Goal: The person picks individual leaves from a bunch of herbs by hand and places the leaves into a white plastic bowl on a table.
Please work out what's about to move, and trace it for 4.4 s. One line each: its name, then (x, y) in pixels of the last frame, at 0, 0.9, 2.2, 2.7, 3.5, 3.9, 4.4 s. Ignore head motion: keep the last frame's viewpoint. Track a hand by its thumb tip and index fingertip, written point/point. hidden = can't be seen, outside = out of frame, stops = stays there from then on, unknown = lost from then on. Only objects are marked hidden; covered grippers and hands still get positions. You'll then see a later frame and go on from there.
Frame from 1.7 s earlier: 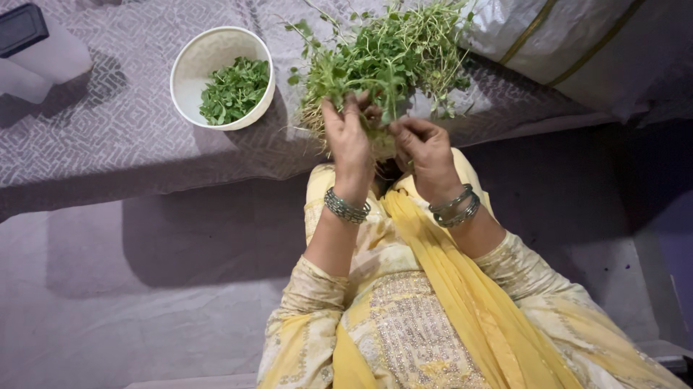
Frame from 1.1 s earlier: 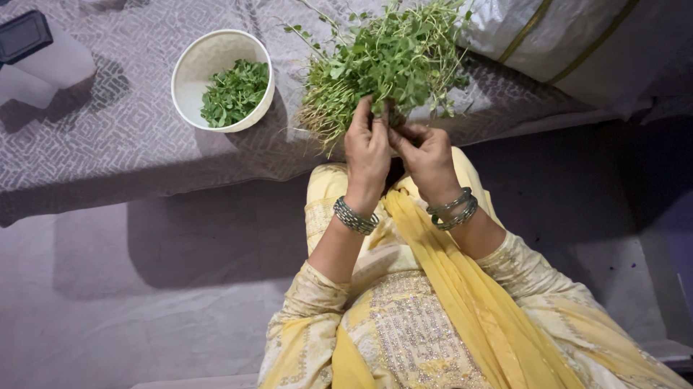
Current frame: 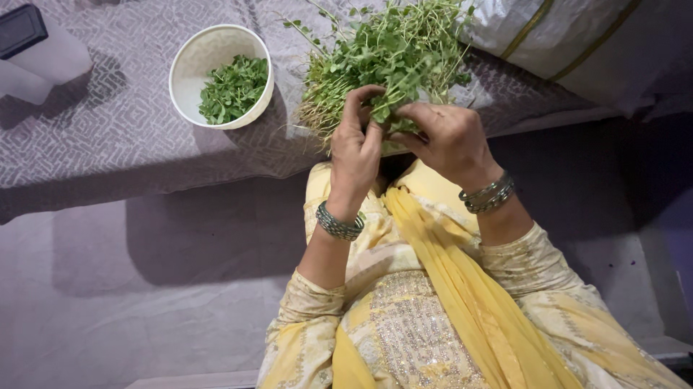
leafy herb sprigs: (392, 97) (405, 103) (348, 124) (335, 133) (345, 124) (382, 144) (394, 158)
left hand: (377, 116)/(377, 90) (386, 117)/(389, 96) (317, 140)/(314, 125) (309, 158)/(305, 144) (317, 144)/(320, 129) (345, 136)/(350, 132) (361, 139)/(364, 133)
right hand: (393, 134)/(401, 113) (410, 130)/(398, 115) (452, 168)/(453, 165) (314, 4)/outside (345, 91)/(340, 83) (382, 87)/(386, 87) (420, 95)/(392, 116)

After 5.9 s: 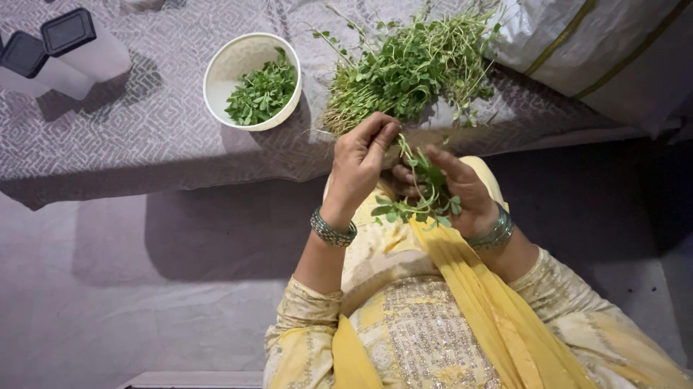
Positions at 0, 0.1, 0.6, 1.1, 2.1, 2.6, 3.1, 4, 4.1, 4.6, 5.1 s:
leafy herb sprigs: (418, 184) (414, 184) (361, 150) (410, 161) (440, 39) hidden hidden hidden hidden hidden hidden
handful of plucked herb leaves: hidden hidden (449, 195) (443, 191) (517, 179) (516, 171) (415, 166) (257, 102) (257, 101) hidden hidden
left hand: (393, 127)/(396, 127) (389, 126)/(393, 125) (327, 101)/(339, 101) (380, 118)/(380, 117) (403, 65)/(410, 49) (441, 92)/(448, 84) (406, 146)/(427, 136) (237, 86)/(251, 76) (252, 75)/(248, 76) (333, 353)/(369, 335) outside/(377, 365)
right hand: (430, 147)/(406, 166) (424, 152)/(403, 165) (433, 165)/(425, 171) (428, 151)/(407, 173) (514, 146)/(514, 174) (512, 141)/(503, 159) (414, 150)/(408, 132) (436, 116)/(413, 104) (449, 111)/(434, 102) (404, 153)/(401, 145) (388, 167)/(388, 167)

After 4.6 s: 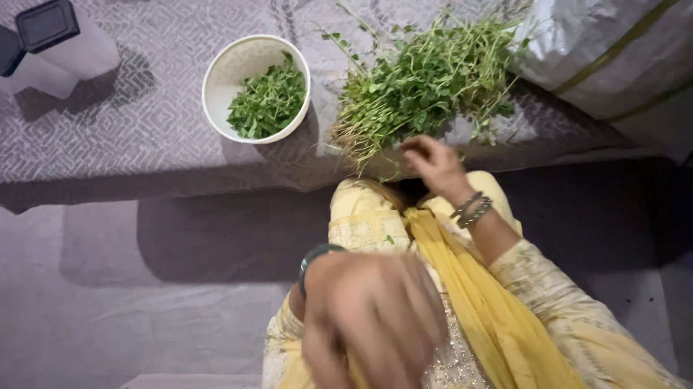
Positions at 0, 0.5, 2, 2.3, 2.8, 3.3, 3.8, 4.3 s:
leafy herb sprigs: hidden hidden hidden hidden hidden (376, 92) (380, 75) (414, 147)
left hand: (349, 386)/(384, 361) outside/(390, 387) (371, 131)/(370, 128) (430, 47)/(425, 5) (373, 116)/(373, 110) (347, 94)/(349, 87) (345, 80)/(345, 78) (378, 115)/(379, 115)
right hand: (409, 154)/(406, 145) (392, 167)/(392, 167) (437, 128)/(428, 121) (422, 100)/(417, 89) (407, 97)/(395, 88) (426, 96)/(428, 77) (418, 104)/(417, 78) (475, 73)/(455, 80)

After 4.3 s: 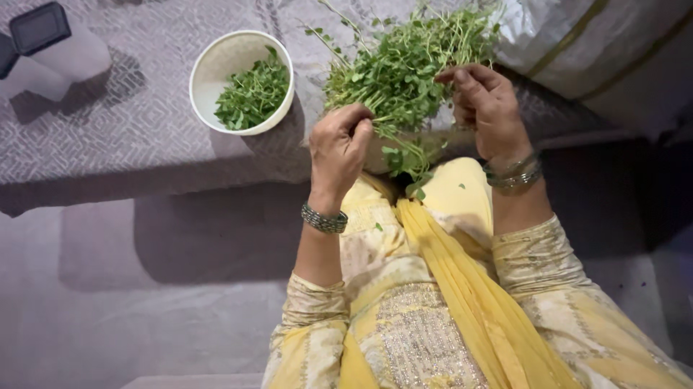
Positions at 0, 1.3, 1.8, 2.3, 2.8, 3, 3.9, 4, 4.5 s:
leafy herb sprigs: (403, 149) (418, 188) (382, 212) (414, 175) (402, 159) (404, 131) hidden hidden hidden
handful of plucked herb leaves: hidden hidden (500, 185) (454, 188) (433, 203) (471, 175) (473, 216) (477, 213) (470, 171)
left hand: (366, 119)/(367, 118) (399, 155)/(400, 152) (385, 159)/(393, 167) (384, 139)/(384, 142) (391, 137)/(388, 141) (399, 127)/(396, 131) (476, 61)/(486, 17) (472, 71)/(483, 26) (442, 141)/(444, 131)
right hand: (461, 74)/(442, 81) (424, 157)/(410, 161) (468, 148)/(466, 170) (439, 144)/(420, 161) (425, 171)/(410, 181) (477, 140)/(472, 167) (456, 203)/(456, 198) (458, 195)/(457, 192) (460, 148)/(458, 144)

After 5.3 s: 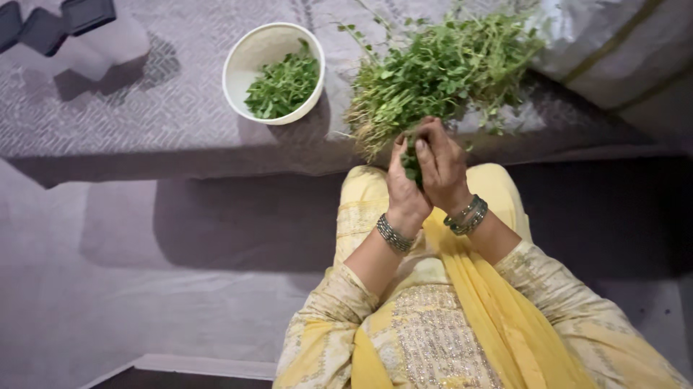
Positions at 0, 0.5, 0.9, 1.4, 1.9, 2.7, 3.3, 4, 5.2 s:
handful of plucked herb leaves: (412, 162) (385, 157) (367, 154) hidden hidden hidden hidden hidden hidden
small bunch of leafy herb stems: hidden hidden hidden hidden hidden hidden (436, 51) (417, 39) (388, 73)
left hand: (403, 139)/(418, 126) (383, 151)/(401, 135) (348, 130)/(361, 135) (266, 69)/(239, 71) (390, 119)/(391, 113) (388, 100)/(390, 96) (393, 81)/(389, 90) (398, 79)/(401, 81) (425, 125)/(412, 112)
right hand: (421, 141)/(421, 139) (376, 169)/(379, 145) (391, 170)/(378, 118) (423, 113)/(417, 91) (431, 120)/(435, 95) (434, 126)/(422, 118) (394, 136)/(399, 107) (438, 78)/(419, 91) (433, 140)/(441, 135)

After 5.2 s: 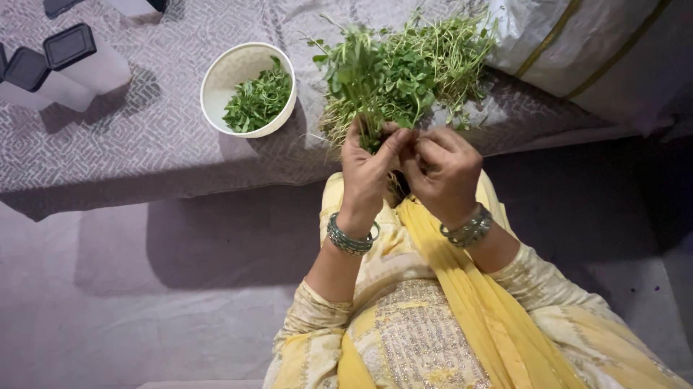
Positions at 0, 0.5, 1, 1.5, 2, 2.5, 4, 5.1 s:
small bunch of leafy herb stems: (360, 86) (392, 93) (422, 114) (451, 158) (436, 198) (437, 195) (432, 210) (436, 206)
left hand: (400, 133)/(387, 121) (410, 152)/(405, 128) (420, 168)/(421, 152) (418, 192)/(415, 177) (418, 179)/(420, 176) (397, 164)/(404, 162) (412, 182)/(405, 180) (413, 178)/(411, 179)
right hand: (407, 147)/(415, 141) (422, 147)/(424, 132) (434, 166)/(434, 163) (478, 137)/(473, 132) (447, 199)/(440, 203) (448, 169)/(428, 183) (423, 193)/(404, 193) (432, 176)/(420, 189)

